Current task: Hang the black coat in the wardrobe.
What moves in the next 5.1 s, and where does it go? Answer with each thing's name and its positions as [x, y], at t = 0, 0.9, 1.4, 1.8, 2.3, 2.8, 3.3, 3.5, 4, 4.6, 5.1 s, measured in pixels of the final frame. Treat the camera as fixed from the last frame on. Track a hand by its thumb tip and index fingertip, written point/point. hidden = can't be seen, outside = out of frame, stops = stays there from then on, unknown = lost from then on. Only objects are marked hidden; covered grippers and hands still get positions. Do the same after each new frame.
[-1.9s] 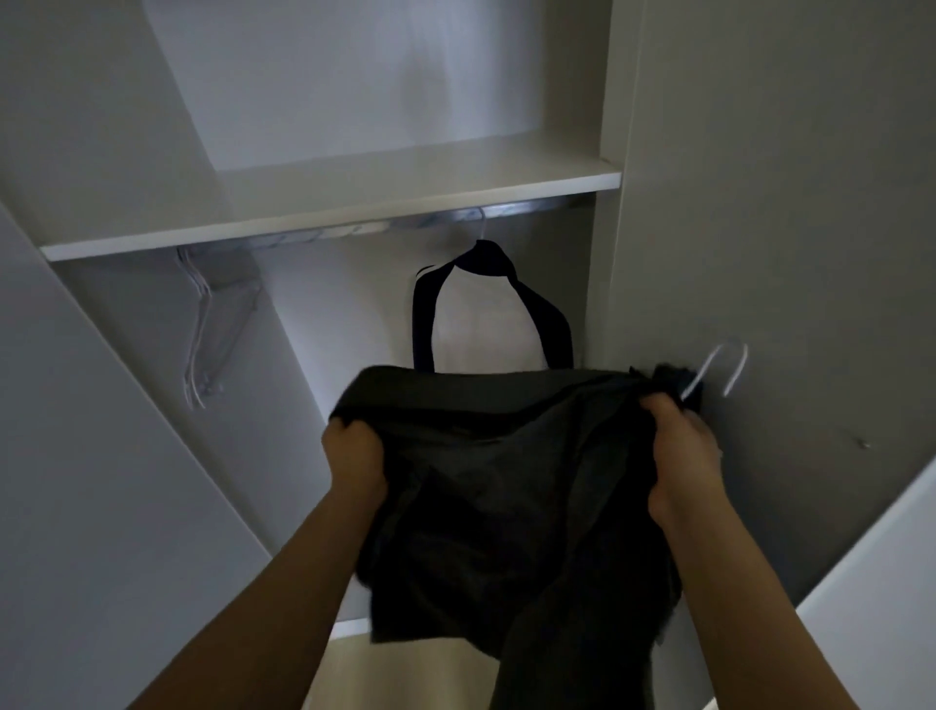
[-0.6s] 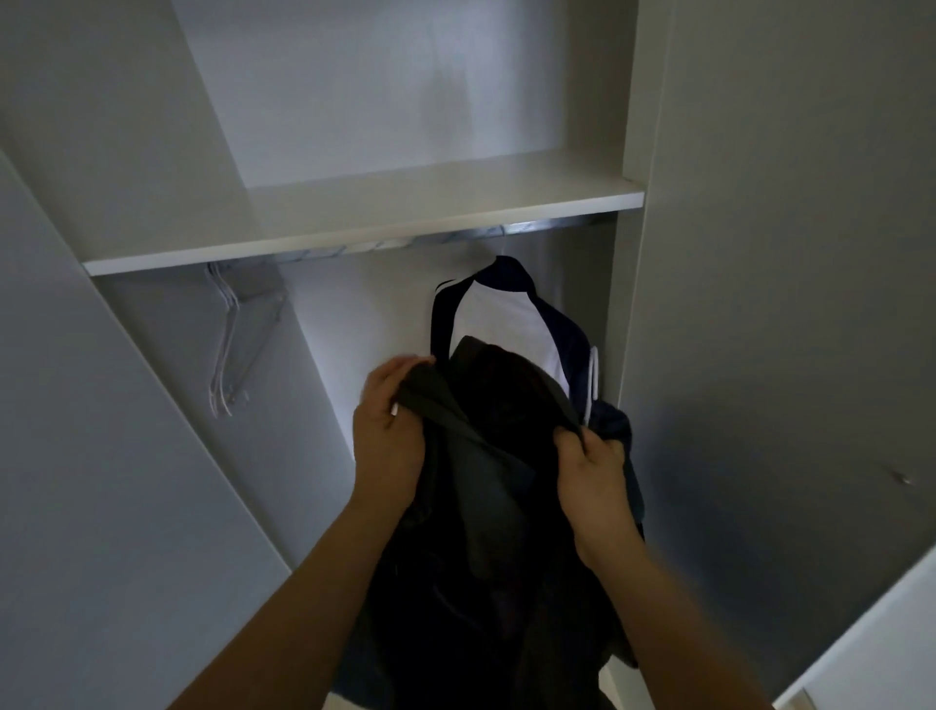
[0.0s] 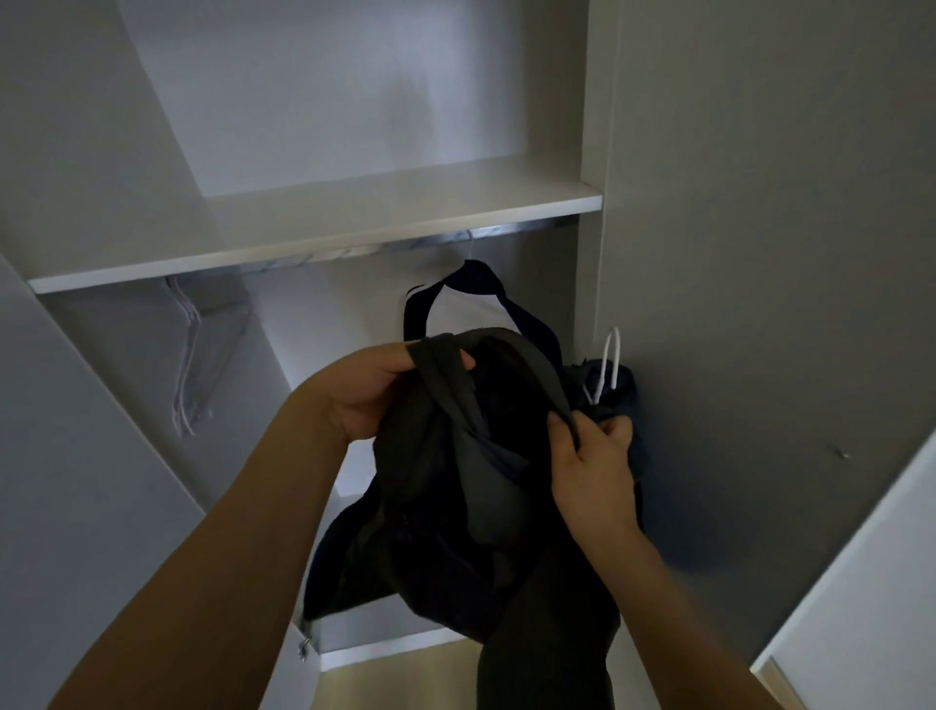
black coat: [486, 498] [498, 567] [502, 538] [487, 547] [463, 545] [481, 550] [495, 575] [487, 576] [483, 583] [488, 603] [494, 593]
white wire hanger: [595, 405] [548, 430] [581, 416] [577, 415] [553, 401] [562, 414] [576, 418] [577, 415] [573, 418] [581, 430] [588, 427]
left hand: [463, 369]/[478, 372] [489, 422]/[506, 429] [491, 377]/[469, 432] [496, 397]/[481, 420] [487, 385]/[497, 404] [482, 410]/[467, 394] [502, 437]/[506, 473] [497, 449]/[497, 480] [481, 479]/[460, 501] [418, 482]/[448, 484] [433, 427]/[434, 424]
right hand: [554, 417]/[547, 429] [506, 461]/[500, 452] [540, 439]/[532, 443] [530, 453]/[523, 430] [486, 453]/[490, 423] [514, 456]/[514, 468] [533, 458]/[522, 422] [513, 457]/[508, 422] [528, 453]/[526, 480] [544, 446]/[529, 452] [562, 443]/[547, 455]

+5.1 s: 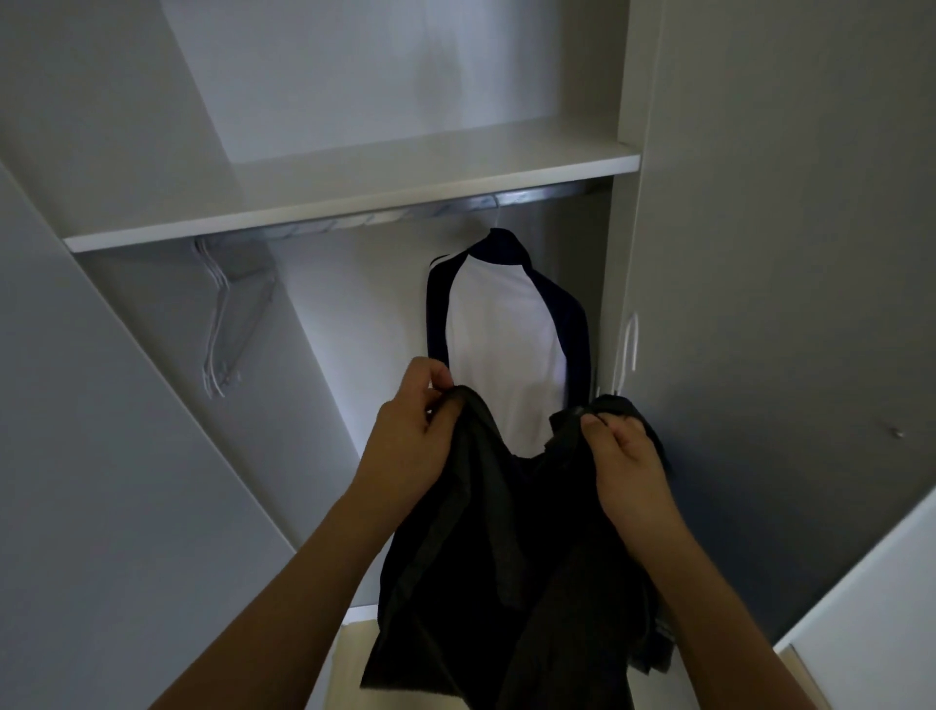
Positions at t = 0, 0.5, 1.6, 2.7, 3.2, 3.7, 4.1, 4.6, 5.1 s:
black coat: [512, 556] [515, 548] [531, 568] [511, 572] [518, 569] [523, 589] [541, 606] [552, 609] [552, 611]
white wire hanger: [614, 395] [589, 394] [590, 400] [573, 407] [585, 415] [588, 420] [580, 423] stops
left hand: [454, 391]/[455, 387] [483, 374]/[505, 360] [486, 401]/[498, 394] [502, 405]/[518, 436] [488, 369]/[496, 368] [501, 411]/[510, 408] [526, 437]/[531, 431] [541, 448]/[550, 442] [544, 448]/[552, 442]
right hand: [586, 412]/[570, 423] [505, 477]/[539, 453] [551, 442]/[565, 475] [521, 460]/[540, 495] [536, 462]/[551, 494] [558, 455]/[548, 473] [549, 459]/[544, 482] [556, 464]/[547, 486] [552, 468]/[544, 486]

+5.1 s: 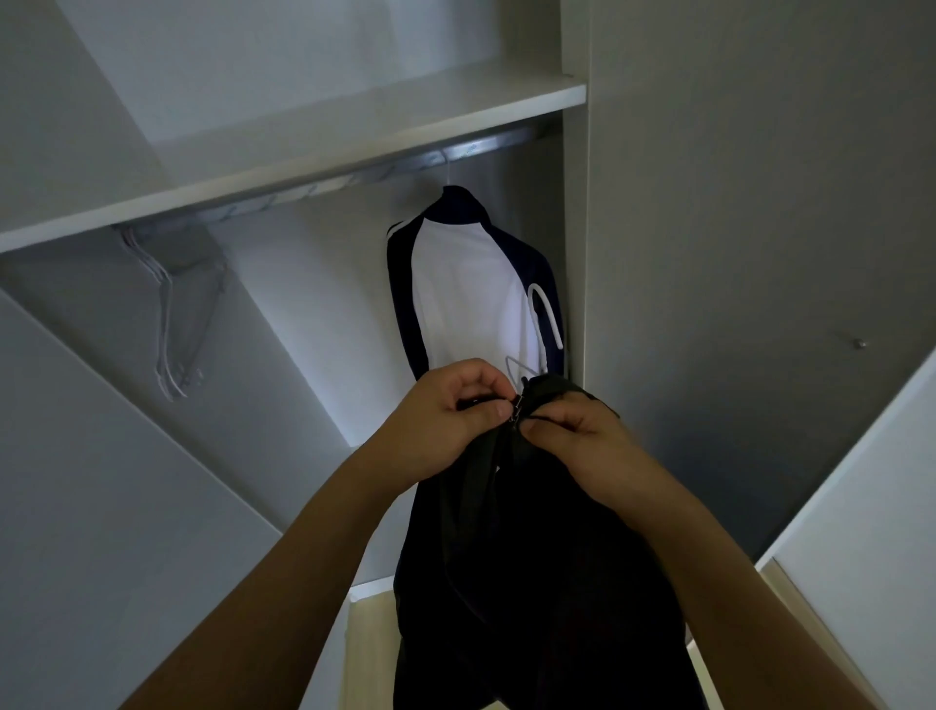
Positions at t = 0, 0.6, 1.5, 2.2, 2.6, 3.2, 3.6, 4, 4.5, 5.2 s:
black coat: [532, 564] [530, 555] [539, 542] [525, 535] [534, 546] [538, 516] [541, 525] [525, 529] [532, 523] [524, 496]
white wire hanger: [543, 375] [548, 369] [565, 350] [571, 342] [553, 356] [596, 313] [596, 336] [564, 353] [545, 334] [547, 314]
left hand: [509, 404]/[516, 397] [507, 408]/[510, 410] [504, 421]/[491, 438] [494, 426]/[483, 440] [481, 416]/[471, 435] [509, 405]/[500, 393] [486, 370]/[505, 382] [485, 367]/[506, 378] [470, 350]/[488, 381] [408, 355]/[427, 386]
right hand: [521, 423]/[515, 442] [516, 417]/[509, 431] [530, 390]/[520, 404] [529, 379]/[514, 389] [519, 396]/[515, 412] [552, 344]/[554, 374] [549, 366]/[549, 397] [510, 397]/[512, 351] [502, 389]/[500, 400] [508, 355]/[524, 389]

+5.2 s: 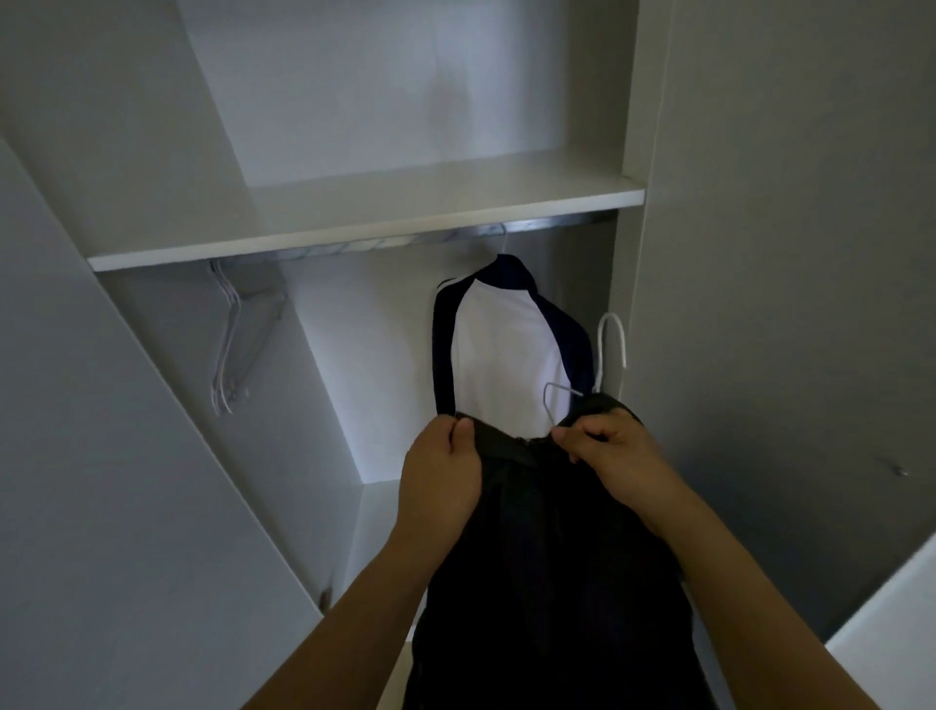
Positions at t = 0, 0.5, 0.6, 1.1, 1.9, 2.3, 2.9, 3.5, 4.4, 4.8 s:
black coat: [553, 571] [545, 567] [546, 562] [563, 570] [561, 563] [535, 558] [548, 522] [554, 503] [605, 500] [582, 519]
white wire hanger: [594, 394] [589, 369] [592, 367] [558, 364] [549, 354] [581, 349] [570, 319] [549, 291] [573, 278] [565, 325]
left hand: [457, 413]/[471, 445] [377, 443]/[390, 473] [371, 448]/[382, 478] [526, 460]/[511, 484] [535, 462]/[513, 487] [464, 523]/[435, 546] [508, 469]/[487, 492] [527, 426]/[514, 464] [579, 431]/[551, 464] [540, 504]/[515, 522]
right hand: [552, 427]/[564, 463] [542, 407]/[549, 426] [548, 405]/[557, 424] [525, 407]/[536, 428] [521, 390]/[544, 420] [545, 374]/[566, 407] [539, 346]/[556, 375] [516, 332]/[538, 368] [577, 293]/[584, 327] [576, 303]/[582, 339]

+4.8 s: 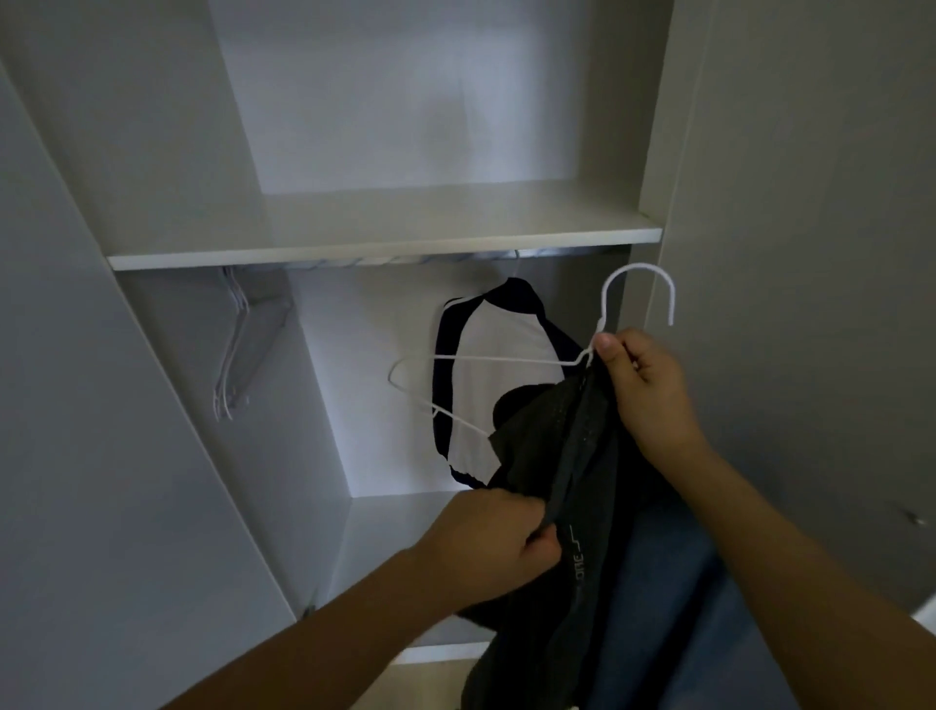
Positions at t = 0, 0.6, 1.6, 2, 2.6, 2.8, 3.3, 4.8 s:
black coat: [600, 549] [621, 529] [463, 513] [458, 543] [507, 546] [517, 548] [452, 538] [308, 484]
white wire hanger: [589, 356] [656, 324] [615, 376] [590, 420] [649, 363] [633, 373] [526, 391] [345, 365]
left hand: [557, 531]/[531, 548] [531, 430]/[549, 425] [366, 346]/[379, 325] [355, 381]/[353, 409] [449, 385]/[404, 422] [468, 446]/[414, 459] [494, 429]/[454, 421] [319, 451]/[325, 464]
right hand: [601, 335]/[605, 370] [653, 306]/[676, 346] [580, 362]/[567, 379] [587, 416]/[555, 423] [624, 345]/[621, 323] [611, 359]/[591, 348] [526, 353]/[508, 343] [353, 330]/[345, 325]

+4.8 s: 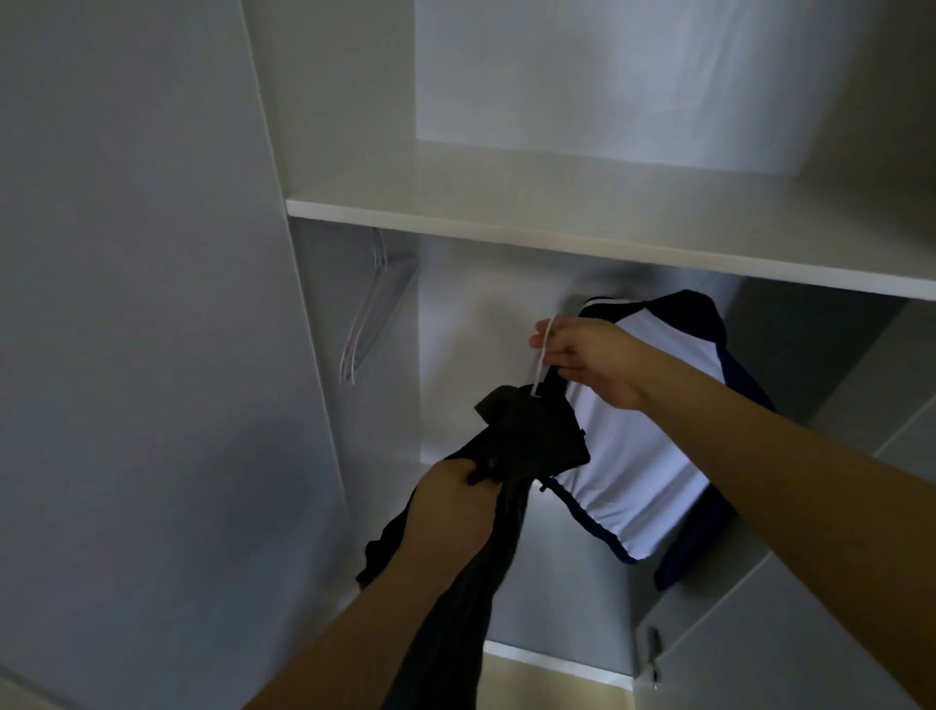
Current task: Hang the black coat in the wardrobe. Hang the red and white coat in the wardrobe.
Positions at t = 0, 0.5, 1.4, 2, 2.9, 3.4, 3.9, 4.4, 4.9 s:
black coat: [475, 527] [565, 424] [648, 437] [647, 427] [597, 412] [597, 412] hidden hidden hidden
white wire hanger: [535, 389] [595, 294] [676, 311] [694, 315] [659, 302] hidden hidden hidden hidden
navy and white jacket: [651, 436] [664, 418] [697, 414] [636, 445] [636, 445] [636, 445] hidden hidden hidden
left hand: [485, 483]/[494, 504] [568, 366]/[578, 377] [646, 368]/[655, 382] [590, 384]/[565, 375] [702, 426]/[709, 400] outside unknown
right hand: [546, 345]/[531, 332] [668, 336]/[670, 314] [688, 374]/[687, 341] [661, 360]/[665, 335] [822, 524]/[847, 489] outside unknown

